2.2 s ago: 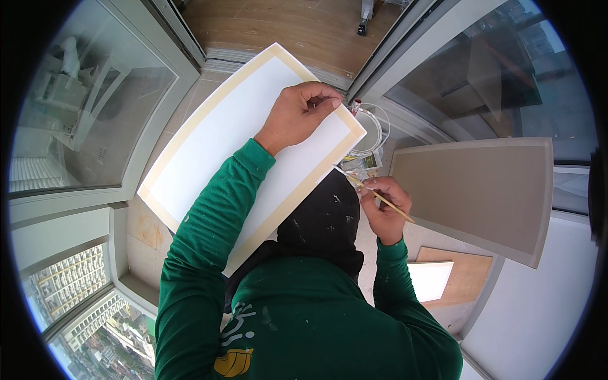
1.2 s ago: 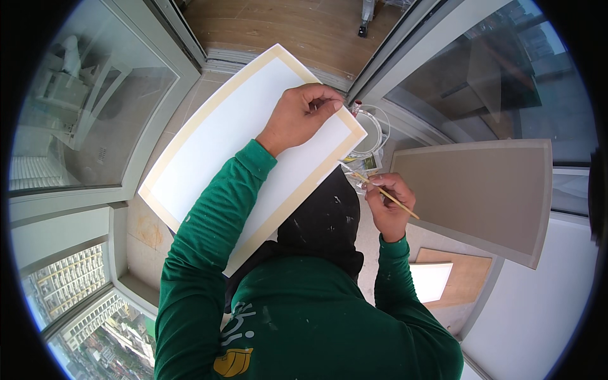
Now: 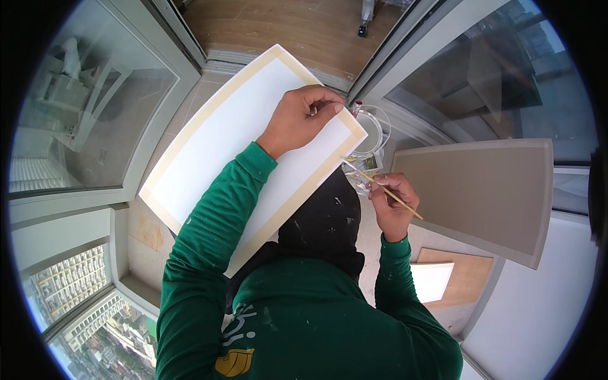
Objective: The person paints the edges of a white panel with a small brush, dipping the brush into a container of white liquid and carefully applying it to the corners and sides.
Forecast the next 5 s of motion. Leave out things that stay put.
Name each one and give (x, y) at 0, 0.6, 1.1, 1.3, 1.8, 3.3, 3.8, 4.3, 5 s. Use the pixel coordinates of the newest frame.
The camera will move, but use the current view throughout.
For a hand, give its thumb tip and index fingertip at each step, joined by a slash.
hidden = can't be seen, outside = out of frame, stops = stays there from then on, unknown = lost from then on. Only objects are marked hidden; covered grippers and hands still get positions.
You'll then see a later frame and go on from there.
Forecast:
white panel with taped edges: (248, 158) (249, 158) (249, 157) (249, 157) (252, 158) (255, 146) (251, 147) (250, 153) (241, 164)
small wooden-handled paintbrush: (382, 188) (384, 189) (377, 193) (376, 194) (380, 186) hidden (358, 138) (367, 160) (396, 184)
right hand: (373, 188)/(377, 182) (374, 188)/(379, 181) (366, 190)/(371, 184) (364, 190)/(369, 186) (369, 182)/(374, 177) (348, 134)/(352, 133) (357, 135)/(359, 134) (364, 161)/(367, 159) (392, 181)/(396, 177)

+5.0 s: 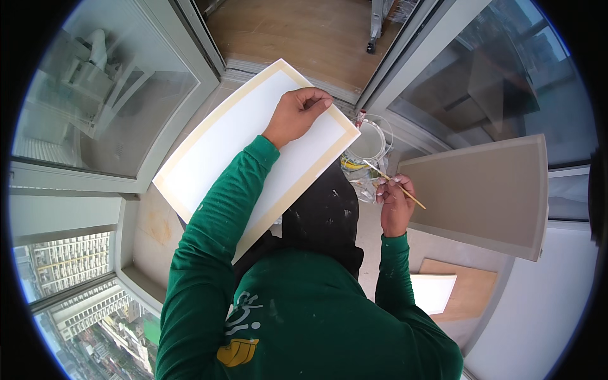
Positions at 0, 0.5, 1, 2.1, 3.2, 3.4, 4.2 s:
small wooden-handled paintbrush: (394, 183) (351, 215) (344, 217) (346, 214) hidden hidden (354, 211)
right hand: (390, 181)/(394, 177) (341, 212)/(343, 204) (334, 216)/(336, 206) (335, 210)/(338, 202) unknown

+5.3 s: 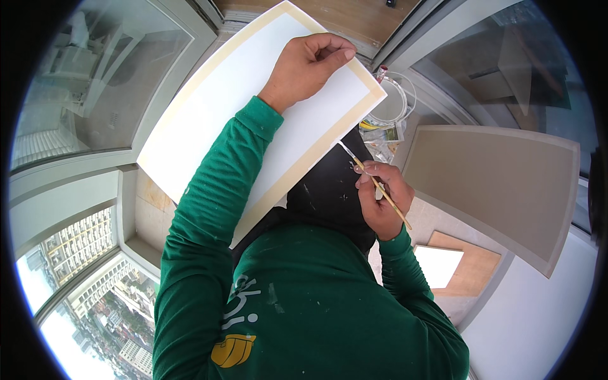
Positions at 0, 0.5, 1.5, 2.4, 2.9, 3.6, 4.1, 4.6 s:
small wooden-handled paintbrush: (375, 183) (373, 183) (375, 182) (360, 197) (357, 197) (360, 196) (369, 189) (399, 162)
left hand: (347, 56)/(350, 53) (348, 56)/(351, 53) (348, 57)/(352, 53) (348, 56)/(352, 53) (349, 57)/(352, 53) (349, 56)/(353, 53) (348, 57)/(351, 53) (333, 49)/(336, 44)
right hand: (363, 177)/(367, 169) (360, 177)/(365, 168) (361, 176)/(366, 168) (345, 193)/(349, 184) (343, 192)/(347, 183) (344, 192)/(348, 184) (354, 184)/(358, 176) (392, 157)/(392, 147)

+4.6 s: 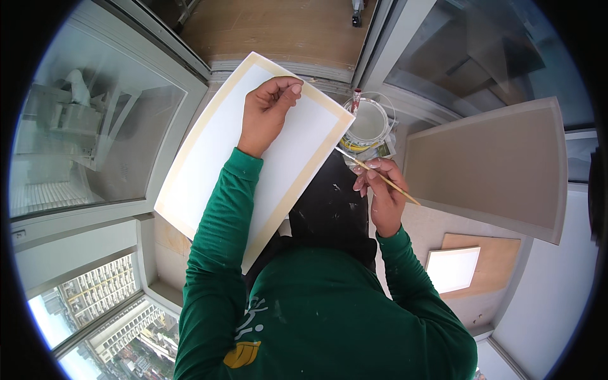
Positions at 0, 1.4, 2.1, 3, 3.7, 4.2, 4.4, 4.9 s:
small wooden-handled paintbrush: (378, 175) hidden (388, 134) (386, 172) (348, 215) (345, 218) (343, 220) (345, 213)
left hand: (298, 89)/(301, 83) (282, 125)/(284, 122) (287, 121)/(289, 116) (289, 118)/(291, 114) (298, 127)/(298, 121) stops
right hand: (371, 172)/(369, 163) (359, 123)/(362, 123) (380, 137)/(379, 133) (379, 170)/(380, 164) (330, 212)/(334, 204) (327, 215)/(329, 207) (327, 216)/(328, 209) (329, 209)/(331, 203)

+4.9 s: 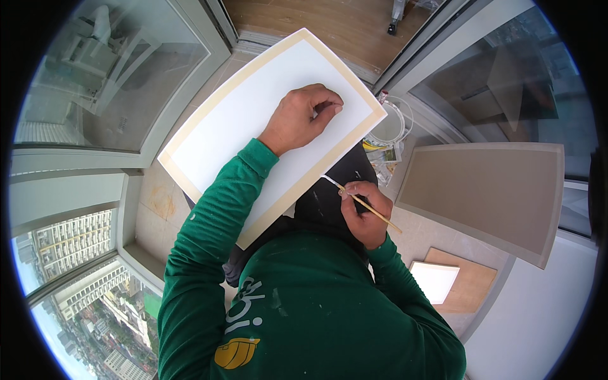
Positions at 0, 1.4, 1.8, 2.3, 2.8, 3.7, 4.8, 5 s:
small wooden-handled paintbrush: (362, 202) (368, 196) (364, 199) (355, 195) (331, 199) (314, 219) (383, 187) (379, 193)
left hand: (337, 108)/(337, 103) (328, 103)/(330, 99) (325, 102)/(326, 97) (316, 93)/(318, 89) (314, 88)/(318, 85) (313, 85)/(315, 83) (282, 119)/(286, 114) (283, 119)/(286, 115)
right hand: (345, 195)/(351, 189) (347, 189)/(351, 182) (345, 192)/(350, 185) (343, 191)/(338, 191) (324, 204)/(331, 159) (307, 225)/(309, 174) (393, 181)/(380, 168) (381, 188)/(364, 178)

